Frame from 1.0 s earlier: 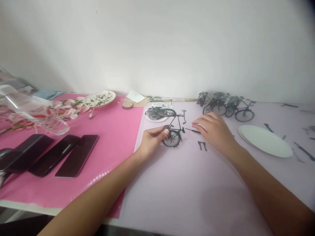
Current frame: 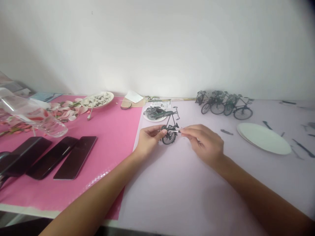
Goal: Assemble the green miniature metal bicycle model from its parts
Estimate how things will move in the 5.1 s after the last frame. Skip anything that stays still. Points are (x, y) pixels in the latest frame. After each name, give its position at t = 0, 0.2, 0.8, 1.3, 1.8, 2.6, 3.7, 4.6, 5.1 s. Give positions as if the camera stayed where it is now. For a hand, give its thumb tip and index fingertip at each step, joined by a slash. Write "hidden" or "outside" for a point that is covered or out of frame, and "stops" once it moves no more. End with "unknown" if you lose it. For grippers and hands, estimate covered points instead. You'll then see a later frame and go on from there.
green miniature bicycle model: (167, 123) (167, 123) (166, 123) (167, 124) (168, 124) (169, 124) (169, 126) (172, 128) (171, 128)
left hand: (168, 131)/(167, 127) (168, 131)/(167, 127) (167, 130)/(164, 126) (169, 131)/(166, 127) (170, 132)/(168, 128) (169, 132)/(167, 128) (171, 134)/(168, 129) (176, 141)/(171, 129) (175, 140)/(171, 128)
right hand: (186, 134)/(181, 132) (186, 134)/(179, 133) (185, 135)/(177, 134) (181, 135)/(181, 135) (181, 136)/(182, 133) (180, 135)/(182, 139) (179, 135)/(187, 143) (187, 127)/(185, 132) (188, 128)/(185, 132)

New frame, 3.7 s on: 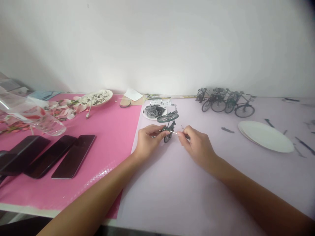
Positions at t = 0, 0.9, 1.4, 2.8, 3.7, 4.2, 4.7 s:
small black-handled screwdriver: (180, 134) hidden hidden (191, 127) (187, 131) (184, 131) (183, 132)
left hand: (170, 132)/(167, 127) (176, 139)/(170, 128) (175, 138)/(171, 126) (173, 134)/(169, 126) (169, 132)/(165, 125) stops
right hand: (179, 133)/(187, 141) (187, 125)/(184, 130) (188, 126)/(185, 131) (187, 126)/(186, 128) (184, 134)/(176, 135) (182, 136)/(176, 136) (178, 135)/(177, 137)

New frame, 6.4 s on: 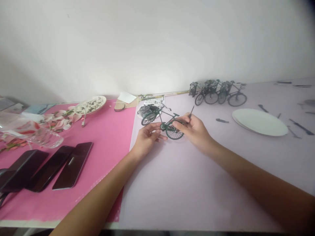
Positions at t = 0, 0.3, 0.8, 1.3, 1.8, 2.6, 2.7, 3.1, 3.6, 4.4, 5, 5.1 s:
green miniature bicycle model: (163, 122) (163, 122) (163, 122) (169, 116) (171, 123) (157, 119) (156, 118) (152, 116) (143, 113) (143, 115) (148, 117) (149, 117)
small black-handled screwdriver: (191, 113) (191, 113) (190, 114) (193, 111) (187, 117) hidden (184, 120) (189, 119) (187, 124) stops
black U-shaped bicycle stand: hidden hidden hidden hidden hidden hidden (196, 136) (196, 136) (196, 136) (180, 128) (167, 134) (166, 133)
left hand: (163, 130)/(163, 125) (163, 129)/(163, 126) (162, 130)/(162, 126) (162, 128)/(161, 125) (180, 139)/(183, 128) (162, 126)/(162, 124) (161, 127)/(161, 124) (159, 127)/(157, 123) (152, 122)/(151, 117) (151, 121)/(147, 120) (154, 123)/(153, 122) (155, 124)/(154, 123)
right hand: (174, 122)/(188, 123) (174, 122)/(188, 122) (174, 122)/(188, 123) (177, 118)/(192, 121) (174, 129)/(183, 136) (176, 137)/(183, 135) (192, 120)/(189, 125) (187, 119)/(187, 120) (195, 135)/(198, 129) (175, 130)/(181, 129) (172, 132)/(165, 130) (172, 131)/(167, 131)

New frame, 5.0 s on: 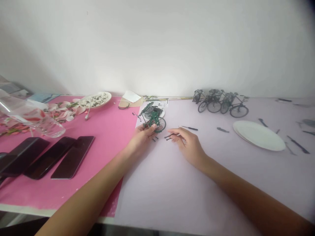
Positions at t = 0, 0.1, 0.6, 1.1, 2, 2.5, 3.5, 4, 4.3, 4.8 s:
green miniature bicycle model: (152, 118) (153, 118) (156, 122) (157, 122) (157, 122) (156, 122) (159, 123) (161, 123) (160, 121) (158, 119)
black U-shaped bicycle stand: (169, 136) (169, 135) (171, 132) (171, 134) (169, 134) (169, 136) (175, 132) (177, 132) (176, 132) (175, 131)
left hand: (158, 124)/(156, 123) (159, 125)/(158, 124) (163, 127)/(163, 125) (163, 128)/(164, 127) (164, 130)/(161, 129) (164, 130)/(161, 129) (165, 129)/(166, 127) (166, 130)/(167, 128) (166, 131)/(165, 129) (167, 130)/(162, 125)
right hand: (174, 135)/(168, 132) (174, 134)/(170, 133) (176, 134)/(173, 134) (175, 135)/(172, 136) (174, 136)/(172, 138) (172, 138)/(170, 140) (173, 135)/(177, 127) (178, 134)/(176, 130) (177, 134)/(173, 131) (177, 134)/(171, 131)

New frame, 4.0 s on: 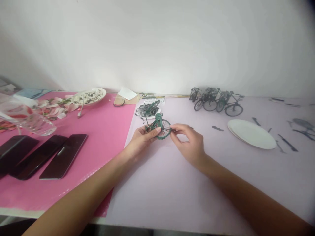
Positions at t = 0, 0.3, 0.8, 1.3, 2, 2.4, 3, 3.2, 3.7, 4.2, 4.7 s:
green miniature bicycle model: (155, 121) (155, 119) (153, 117) (149, 115) (142, 112) (142, 111) (145, 113) (144, 114) (147, 116) (152, 119) (152, 120)
black U-shaped bicycle stand: (172, 130) (170, 131) (169, 130) (167, 132) (204, 121) stops
black U-shaped bicycle stand: (150, 137) (150, 137) (150, 137) (150, 137) (150, 137) (150, 136) (161, 144) (163, 143) (167, 132) (168, 134) (167, 134)
left hand: (161, 128)/(162, 126) (161, 129)/(159, 127) (161, 128)/(157, 123) (158, 126)/(152, 121) (151, 120)/(146, 117) (150, 119)/(146, 117) (151, 121)/(147, 119) (150, 120)/(147, 119) (152, 121)/(152, 120) (156, 125)/(156, 124) (156, 125)/(158, 125)
right hand: (173, 132)/(171, 128) (172, 132)/(167, 129) (172, 132)/(165, 130) (171, 134)/(166, 133) (173, 132)/(168, 125) (156, 152)/(148, 135) (162, 141)/(155, 138) (164, 140)/(157, 139) (170, 134)/(168, 131) (170, 134)/(167, 132) (170, 134)/(167, 134)

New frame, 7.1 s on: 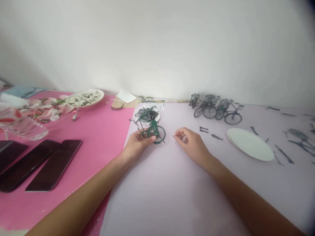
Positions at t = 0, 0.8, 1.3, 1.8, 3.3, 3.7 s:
left hand: (156, 137)/(155, 131) (160, 139)/(156, 131) (162, 141)/(158, 133) (162, 142)/(159, 133) (158, 135)/(154, 132) (157, 134)/(154, 131)
right hand: (176, 137)/(175, 136) (170, 141)/(169, 141) (166, 147)/(164, 147) (166, 146)/(165, 147) (169, 149)/(161, 144) (169, 151)/(160, 149)

